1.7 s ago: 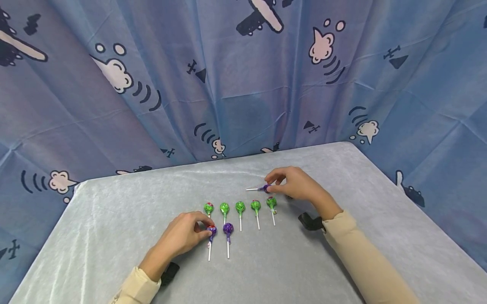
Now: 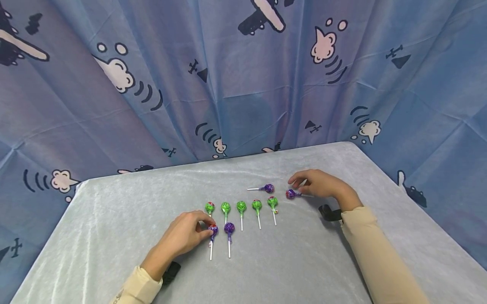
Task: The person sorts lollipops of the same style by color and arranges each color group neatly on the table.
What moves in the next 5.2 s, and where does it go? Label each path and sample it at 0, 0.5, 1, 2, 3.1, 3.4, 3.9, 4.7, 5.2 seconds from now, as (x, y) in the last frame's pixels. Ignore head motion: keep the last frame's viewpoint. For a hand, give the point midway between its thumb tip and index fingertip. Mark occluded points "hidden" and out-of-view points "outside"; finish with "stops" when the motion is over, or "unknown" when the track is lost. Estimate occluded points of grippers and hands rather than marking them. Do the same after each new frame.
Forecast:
purple lollipop: (294, 194) (292, 194) (294, 192) (295, 195) (295, 194) (297, 189) (296, 187) (285, 192) (273, 200)
right hand: (302, 187) (297, 194) (299, 190) (301, 189) (299, 189) (301, 184) (301, 181) (290, 187) (279, 195)

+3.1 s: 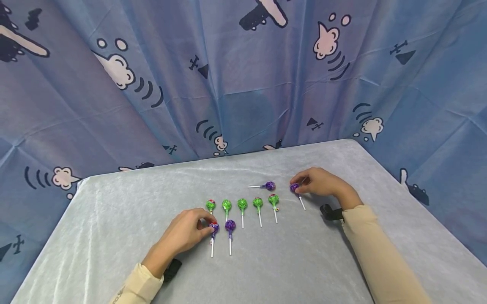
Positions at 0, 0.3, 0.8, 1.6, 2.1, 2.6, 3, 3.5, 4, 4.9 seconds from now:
purple lollipop: (297, 192) (299, 187) (298, 185) (286, 190) (275, 198) (266, 206) (260, 211) (252, 219) (249, 224) (246, 231)
right hand: (301, 187) (303, 182) (303, 179) (291, 185) (280, 193) (272, 200) (266, 206) (258, 214) (255, 219) (253, 226)

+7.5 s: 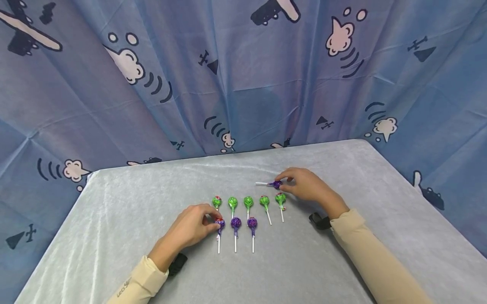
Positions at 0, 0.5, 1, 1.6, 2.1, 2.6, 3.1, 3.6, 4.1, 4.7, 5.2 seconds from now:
purple lollipop: (272, 184) (277, 186) (282, 187) (288, 195) (293, 194) (300, 194) (299, 194) (299, 192) (301, 188) (296, 191) (286, 197)
right hand: (285, 184) (289, 186) (292, 185) (295, 189) (300, 188) (304, 190) (304, 190) (304, 189) (308, 184) (303, 185) (292, 192)

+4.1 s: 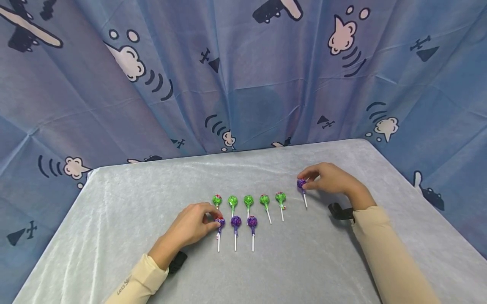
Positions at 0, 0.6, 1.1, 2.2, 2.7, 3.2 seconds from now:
purple lollipop: (303, 188) (298, 191) (287, 196) (274, 222) (272, 225) hidden
right hand: (308, 183) (304, 185) (293, 191) (280, 217) (278, 219) unknown

